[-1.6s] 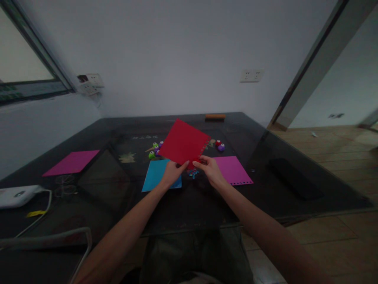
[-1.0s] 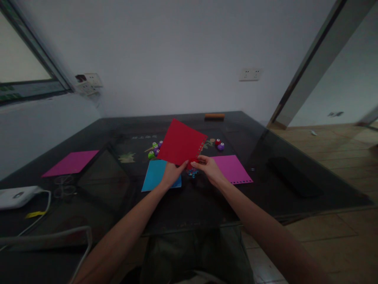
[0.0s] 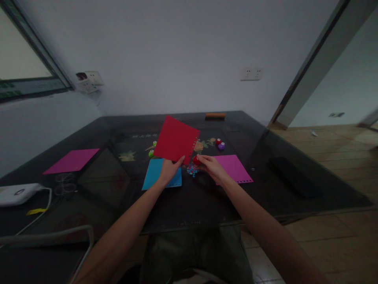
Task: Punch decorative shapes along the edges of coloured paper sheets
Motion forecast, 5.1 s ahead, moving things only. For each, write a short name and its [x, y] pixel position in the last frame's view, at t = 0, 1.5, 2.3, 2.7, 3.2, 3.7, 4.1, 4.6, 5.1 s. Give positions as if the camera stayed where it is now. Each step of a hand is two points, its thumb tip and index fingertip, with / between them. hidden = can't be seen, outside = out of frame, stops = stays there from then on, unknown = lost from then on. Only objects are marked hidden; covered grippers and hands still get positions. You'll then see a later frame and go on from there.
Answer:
red paper sheet: [177, 141] [178, 141] [180, 141] [184, 140] [184, 141] [185, 141] [186, 142] [201, 152] [205, 155]
red craft punch: [196, 161] [199, 161] [200, 158] [204, 153] [219, 140] [215, 143] [216, 143] [219, 145] [219, 145]
left hand: [184, 156]/[183, 160] [184, 157]/[184, 160] [181, 156]/[182, 162] [181, 155]/[181, 154] [182, 156]/[181, 153] [183, 156]/[182, 154] [183, 156]/[183, 154] [193, 164]/[194, 159] [191, 162]/[191, 163]
right hand: [196, 156]/[195, 159] [200, 152]/[195, 160] [195, 163]/[195, 156] [199, 156]/[200, 154] [215, 141]/[216, 140] [213, 146]/[214, 143] [214, 144]/[216, 143] [220, 151]/[217, 150] [220, 153]/[219, 152]

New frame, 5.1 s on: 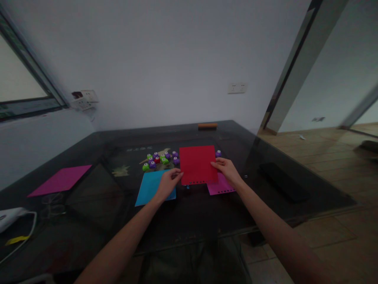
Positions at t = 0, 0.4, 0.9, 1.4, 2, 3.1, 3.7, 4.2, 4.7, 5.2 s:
red paper sheet: [198, 165] [201, 167] [212, 163] [224, 175] stops
left hand: [184, 174]/[184, 175] [186, 175]/[185, 169] [195, 166]/[197, 165] [208, 177]/[210, 176] [208, 179]/[210, 179] [207, 178]/[209, 179] [207, 180]/[209, 180] stops
right hand: [211, 163]/[211, 162] [215, 161]/[216, 159] [223, 157]/[224, 154] [232, 165]/[230, 160] [231, 169]/[229, 163] stops

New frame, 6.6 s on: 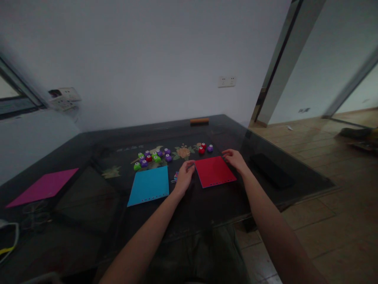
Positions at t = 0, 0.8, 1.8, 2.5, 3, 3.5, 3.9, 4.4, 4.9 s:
bright blue paper sheet: [149, 185] [149, 185] [149, 185] [150, 184] [148, 181] [147, 164] [151, 155] [161, 155] [178, 148]
left hand: [195, 166]/[196, 163] [166, 169]/[170, 166] [142, 178]/[143, 170] [143, 181]/[144, 170] [138, 171]/[136, 169] [132, 161]/[132, 162] [142, 164]/[144, 166] [149, 166]/[151, 170] [166, 160]/[167, 164]
right hand: [226, 158]/[222, 154] [207, 154]/[204, 152] [158, 177]/[162, 166] [160, 178]/[161, 166] [162, 171]/[162, 165] [159, 165]/[160, 164] [163, 158]/[164, 156] [173, 159]/[173, 159] [190, 153]/[188, 153]

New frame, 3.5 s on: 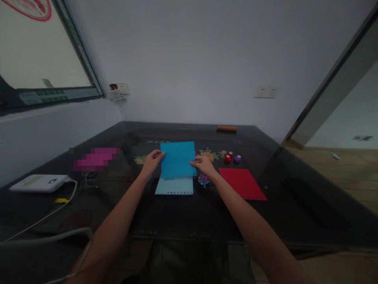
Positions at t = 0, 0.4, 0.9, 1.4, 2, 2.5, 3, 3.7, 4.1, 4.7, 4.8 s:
bright blue paper sheet: [178, 159] [184, 152] [195, 154] [213, 151] [211, 153] [212, 155] [213, 156] [213, 157] [213, 158] [215, 156] [216, 156]
left hand: [166, 154]/[164, 155] [174, 159]/[174, 161] [182, 162]/[182, 166] [199, 160]/[198, 165] [198, 163]/[197, 167] [200, 164]/[197, 169] [200, 164]/[198, 169] [201, 165]/[200, 169] [201, 166]/[199, 170] [188, 157]/[189, 160] [180, 153]/[182, 155]
right hand: [188, 163]/[188, 162] [195, 158]/[193, 156] [205, 161]/[204, 161] [223, 159]/[220, 158] [223, 160]/[220, 161] [220, 164]/[218, 160] [218, 166]/[217, 165] [218, 167]/[217, 164] [217, 167]/[217, 165] [219, 165]/[219, 163] [220, 165]/[220, 162]

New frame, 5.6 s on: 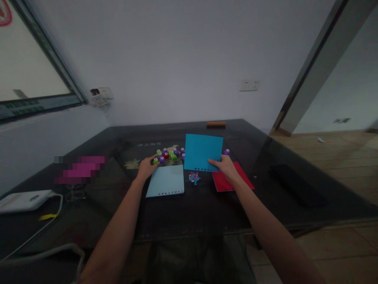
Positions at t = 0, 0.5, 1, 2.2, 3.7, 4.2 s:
bright blue paper sheet: [203, 152] [204, 153] [205, 151] [210, 147] [206, 147] [206, 148]
green craft punch: [155, 162] [155, 157] [175, 159] [190, 166] stops
left hand: [159, 163]/[156, 158] [159, 157]/[156, 155] [178, 161]/[177, 156] [191, 169]/[192, 165] stops
right hand: [208, 161]/[208, 158] [208, 161]/[208, 158] [209, 159]/[210, 156] [212, 155]/[213, 152] [210, 157]/[210, 153] [210, 156]/[210, 154]

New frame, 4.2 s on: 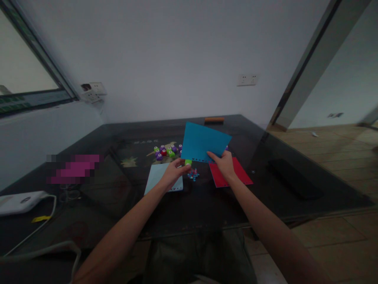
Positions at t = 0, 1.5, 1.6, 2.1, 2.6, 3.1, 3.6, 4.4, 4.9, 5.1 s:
right hand: [208, 152]/[208, 150] [205, 155]/[205, 155] stops

